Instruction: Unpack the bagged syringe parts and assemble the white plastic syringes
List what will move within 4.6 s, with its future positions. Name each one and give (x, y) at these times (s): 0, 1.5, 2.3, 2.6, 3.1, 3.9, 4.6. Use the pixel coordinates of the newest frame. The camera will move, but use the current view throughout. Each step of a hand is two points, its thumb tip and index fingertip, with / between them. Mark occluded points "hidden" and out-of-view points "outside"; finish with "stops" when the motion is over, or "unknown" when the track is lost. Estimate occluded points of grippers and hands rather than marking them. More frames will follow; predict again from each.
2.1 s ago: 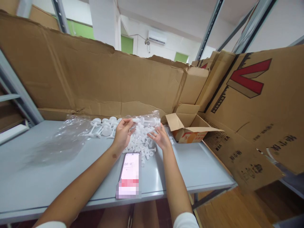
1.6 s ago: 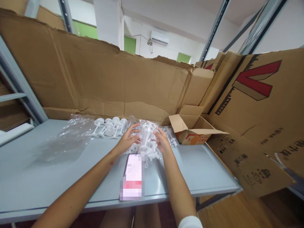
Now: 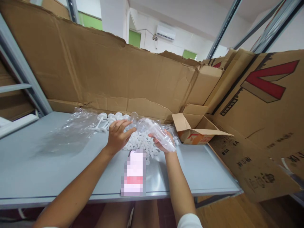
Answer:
clear plastic bag: (156, 133) (151, 131) (153, 128) (154, 127) (154, 126) (150, 123) (154, 121)
clear syringe barrel: (159, 134) (152, 129) (120, 128) (111, 144) (114, 147) stops
white syringe plunger: (148, 125) (136, 128) (99, 132) (86, 153) (101, 153) (93, 158) (93, 158)
bunch of small white nozzles: (168, 145) (163, 137) (165, 136) (166, 135) (167, 134) (161, 128) (158, 127)
left hand: (132, 132)/(136, 131) (128, 129)/(131, 126) (90, 134)/(91, 131) (78, 153)/(78, 151) (104, 145)/(105, 141) (130, 124)/(129, 124) (137, 130)/(138, 125)
right hand: (163, 128)/(152, 130) (157, 131)/(151, 135) (161, 129)/(153, 126) (163, 128)/(154, 126) (165, 127)/(154, 126) (172, 125)/(156, 127) (168, 124)/(169, 118)

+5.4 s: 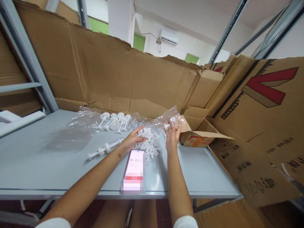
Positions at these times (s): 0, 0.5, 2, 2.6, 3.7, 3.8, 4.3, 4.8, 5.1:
clear plastic bag: (161, 121) (162, 119) (172, 118) (169, 120) (160, 118) (162, 117) (168, 116) (170, 116) (178, 120)
bunch of small white nozzles: (167, 124) (170, 121) (183, 120) (179, 123) (158, 124) (159, 125) hidden hidden hidden
left hand: (144, 140)/(145, 127) (146, 139)/(145, 129) (145, 140)/(148, 135) (146, 132)/(146, 131) (142, 130)/(143, 130) (143, 131)/(144, 131) (146, 135)/(147, 132) (146, 137)/(148, 133) (149, 144)/(147, 145)
right hand: (175, 126)/(181, 120) (164, 127)/(172, 119) (173, 126)/(176, 119) (170, 126)/(173, 118) (160, 128)/(163, 121) (163, 127)/(165, 121) (170, 126)/(170, 121) (172, 126)/(172, 122) (181, 128)/(181, 125)

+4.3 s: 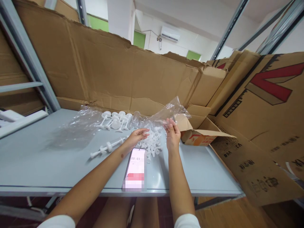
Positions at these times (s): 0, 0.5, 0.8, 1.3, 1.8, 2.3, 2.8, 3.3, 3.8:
clear plastic bag: (169, 114) (172, 114) (179, 119) (176, 119) (178, 120) (150, 128) (147, 137) (143, 157) (140, 148)
left hand: (148, 133)/(148, 131) (147, 135)/(149, 132) (150, 142)/(148, 143) (133, 156)/(135, 156) (146, 131)/(147, 130) (142, 126)/(143, 126) (141, 131)/(142, 128) (141, 127)/(140, 129) (133, 120)/(133, 121)
right hand: (171, 124)/(171, 120) (174, 125)/(173, 120) (182, 126)/(182, 123) (180, 126)/(179, 123) (181, 126)/(183, 124) (158, 130)/(159, 123) (161, 127)/(161, 123) (156, 128)/(155, 130) (152, 132)/(152, 134)

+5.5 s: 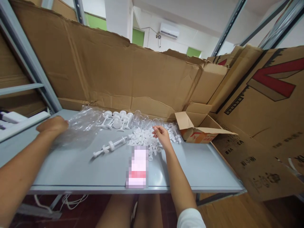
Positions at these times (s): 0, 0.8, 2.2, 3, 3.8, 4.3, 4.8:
clear syringe barrel: (119, 142) hidden (152, 128) (153, 127) (153, 127) (158, 125) (144, 130)
white syringe plunger: (99, 153) hidden (167, 125) (166, 124) (166, 123) (171, 123) (142, 119)
small white syringe cap: (130, 137) hidden (141, 131) (142, 131) (140, 131) (138, 133) hidden
left hand: (71, 122)/(65, 124) (119, 137)/(123, 129) (138, 129)/(137, 140) (141, 129)/(140, 136) (140, 128)/(139, 134) (141, 134)/(141, 132) (137, 127)/(144, 124)
right hand: (155, 128)/(153, 128) (155, 128)/(153, 128) (150, 131)/(151, 128) (152, 128)/(154, 126) (151, 130)/(153, 126) (155, 128)/(159, 124) (147, 135)/(144, 133)

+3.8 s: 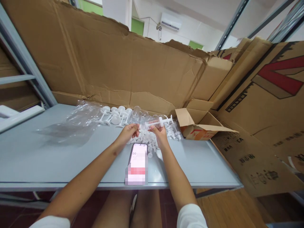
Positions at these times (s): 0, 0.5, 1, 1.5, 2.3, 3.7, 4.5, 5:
clear syringe barrel: (153, 124) (158, 122) (144, 127) (141, 129) (150, 129) (151, 127) (152, 115) (148, 114)
white syringe plunger: (167, 120) (172, 120) (141, 115) (135, 117) (97, 102) (113, 112) hidden hidden
left hand: (140, 124)/(139, 130) (140, 130)/(141, 128) (137, 123)/(144, 121) (139, 124)/(140, 119) (103, 100)/(103, 96) (118, 114)/(117, 114) (149, 122)/(152, 114) (145, 119)/(149, 113)
right hand: (151, 126)/(154, 122) (156, 124)/(159, 120) (147, 132)/(144, 130) (141, 133)/(139, 131) (147, 133)/(146, 128) (148, 130)/(149, 125) (158, 122)/(155, 121) (158, 125)/(157, 122)

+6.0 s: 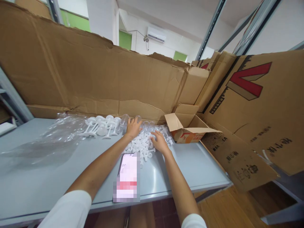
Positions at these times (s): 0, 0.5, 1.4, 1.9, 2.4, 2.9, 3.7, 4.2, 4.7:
clear bag of syringe parts: (166, 136) (163, 135) (157, 147) (147, 133) (136, 135) (135, 130) (138, 137) (141, 141) (139, 138)
left hand: (142, 128)/(142, 121) (144, 130)/(145, 123) (142, 147)/(148, 139) (132, 140)/(134, 139) (131, 141)/(135, 139) (113, 128)/(110, 124) (118, 131)/(122, 132) (125, 149)/(132, 141) (117, 136)/(120, 132)
right hand: (152, 137)/(151, 133) (168, 140)/(173, 142) (176, 153)/(178, 150) (167, 139)/(170, 134) (151, 129)/(154, 126) (159, 131)/(160, 126) (158, 134)/(157, 128) (158, 137)/(156, 130) (159, 133)/(158, 128)

